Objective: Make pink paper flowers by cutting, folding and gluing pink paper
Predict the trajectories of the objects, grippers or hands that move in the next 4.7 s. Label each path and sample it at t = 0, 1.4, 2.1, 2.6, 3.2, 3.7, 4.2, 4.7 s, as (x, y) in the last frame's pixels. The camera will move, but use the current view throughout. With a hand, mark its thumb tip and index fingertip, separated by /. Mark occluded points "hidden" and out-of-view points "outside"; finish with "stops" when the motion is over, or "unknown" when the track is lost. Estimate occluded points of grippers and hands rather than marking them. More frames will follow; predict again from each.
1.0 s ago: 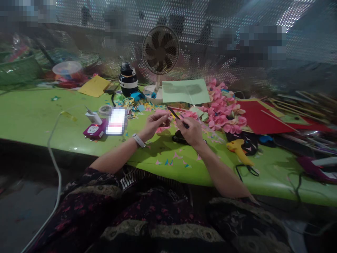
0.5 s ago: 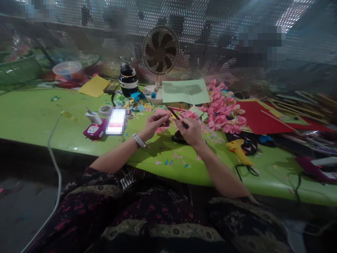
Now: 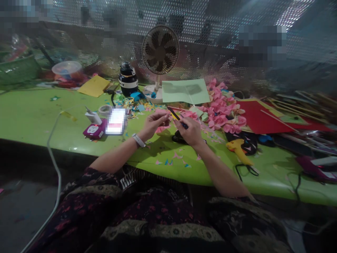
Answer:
dark-handled scissors: (181, 123) (181, 124) (180, 124) (180, 125) (188, 122) (191, 125) stops
small pink paper petal: (170, 117) (169, 117) (168, 116) (164, 113) (158, 117) hidden hidden hidden
left hand: (170, 116)/(170, 117) (170, 117)/(167, 119) (169, 115)/(167, 117) (166, 112)/(162, 117) (160, 118)/(155, 121) (161, 129)/(153, 130) (155, 131)/(156, 131) (159, 131)/(158, 127)
right hand: (175, 120)/(178, 127) (173, 121)/(176, 127) (174, 121)/(176, 128) (172, 124)/(173, 127) (185, 127)/(188, 129) (220, 125)/(224, 126) (234, 152)/(241, 149) (236, 154)/(243, 149)

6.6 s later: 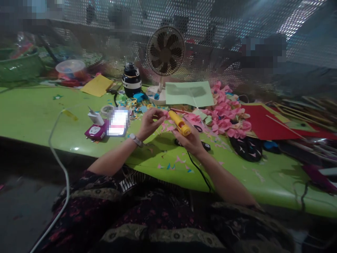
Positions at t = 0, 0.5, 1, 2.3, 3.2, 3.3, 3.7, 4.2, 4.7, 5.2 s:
yellow hot glue gun: (180, 124) (178, 124) (176, 125) (176, 124) (177, 124) (184, 121) (212, 126) (220, 152) stops
small pink paper petal: (165, 116) (165, 115) (164, 116) (165, 115) (160, 112) (160, 112) (162, 113) (160, 111) stops
pink paper flower: (167, 126) (167, 126) (167, 126) (167, 126) (167, 126) (167, 126) (167, 126) (167, 126) (163, 124) (162, 120)
left hand: (165, 117)/(162, 116) (165, 115)/(162, 115) (165, 115)/(163, 115) (165, 116)/(163, 116) (162, 111)/(160, 112) (163, 111)/(160, 113) (164, 112)/(160, 115) (161, 109)/(158, 112) (158, 109)/(156, 111) (158, 109)/(157, 111)
right hand: (173, 131)/(177, 130) (172, 132)/(177, 131) (172, 133)/(177, 132) (171, 132)/(177, 132) (173, 132)/(180, 130) (179, 127)/(186, 126) (208, 132)/(214, 127) (225, 156)/(225, 148) (169, 127)/(167, 127) (166, 124)/(165, 124)

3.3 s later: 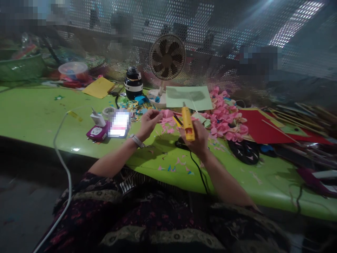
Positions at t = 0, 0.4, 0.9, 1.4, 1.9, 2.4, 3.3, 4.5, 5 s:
yellow hot glue gun: (187, 124) (212, 130) (219, 155) (222, 152) stops
small pink paper petal: (161, 115) (163, 116) (161, 114) (159, 112) (159, 113) (161, 115) (169, 119) hidden hidden
pink paper flower: (168, 128) (168, 128) (168, 128) (165, 126) (163, 122) (168, 126) (174, 119) stops
left hand: (164, 113)/(161, 115) (165, 115)/(161, 117) (163, 112)/(159, 114) (159, 112)/(158, 113) (160, 111)/(158, 113) (162, 114)/(159, 115) (170, 122)/(169, 123) stops
right hand: (180, 130)/(187, 129) (208, 135)/(213, 130) (223, 159)/(223, 151) (169, 129)/(167, 130) (167, 127)/(165, 126) (172, 125)/(171, 126) (171, 122)/(172, 124) (172, 122)/(174, 120) (172, 123)/(174, 122)

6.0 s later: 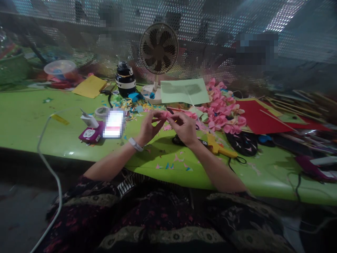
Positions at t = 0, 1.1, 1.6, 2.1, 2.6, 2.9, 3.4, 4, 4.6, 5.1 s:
left hand: (165, 120)/(163, 115) (166, 122)/(163, 118) (166, 122)/(163, 118) (167, 122)/(164, 119) (165, 119)/(161, 116) (166, 120)/(163, 117) (166, 122)/(166, 119) (161, 117)/(161, 116) (160, 117)/(160, 113) (160, 114)/(159, 118)
right hand: (168, 118)/(169, 120) (167, 118)/(169, 120) (168, 118)/(169, 120) (168, 118)/(169, 120) (170, 117)/(173, 115) (171, 118)/(176, 112) (171, 117)/(177, 112) (182, 108)/(186, 114) (174, 114)/(176, 115) (173, 116)/(173, 118)

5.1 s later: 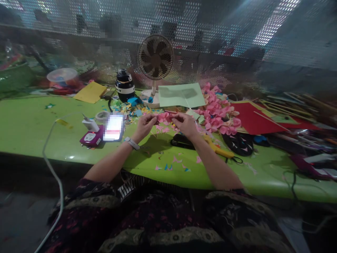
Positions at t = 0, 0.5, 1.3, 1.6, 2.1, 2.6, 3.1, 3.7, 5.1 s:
pink paper flower: (164, 118) (167, 119) (225, 78) hidden hidden hidden hidden hidden hidden
left hand: (158, 117)/(157, 121) (160, 121)/(160, 123) (164, 123)/(159, 131) (162, 122)/(157, 129) (155, 113)/(153, 122) (159, 118)/(156, 126) (160, 120)/(157, 128) (162, 121)/(155, 130) (165, 124)/(158, 132)
right hand: (170, 119)/(171, 121) (173, 119)/(174, 121) (196, 100)/(191, 105) (182, 114)/(185, 115) (187, 115)/(185, 113) (185, 132)/(183, 128) (183, 129)/(184, 126) (185, 126)/(183, 126) (188, 118)/(186, 118)

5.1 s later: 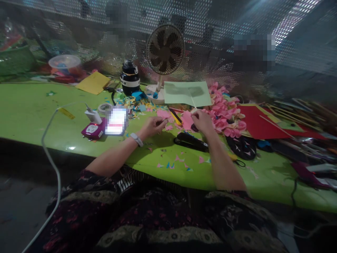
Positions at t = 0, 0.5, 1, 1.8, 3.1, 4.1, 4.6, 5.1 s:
pink paper square: (187, 120) (177, 119) (169, 123) (168, 120) (167, 120) (168, 116) stops
left hand: (170, 122)/(162, 129) (169, 117)/(170, 126) (166, 121)/(164, 121) (168, 122)/(165, 119) (170, 124)/(168, 115) (167, 121)/(165, 109) stops
right hand: (193, 117)/(191, 117) (183, 116)/(179, 114) (171, 124)/(167, 124) (170, 120)/(173, 122) (170, 118)/(177, 124) (170, 120)/(177, 124) (169, 123)/(169, 123) (170, 125)/(173, 126)

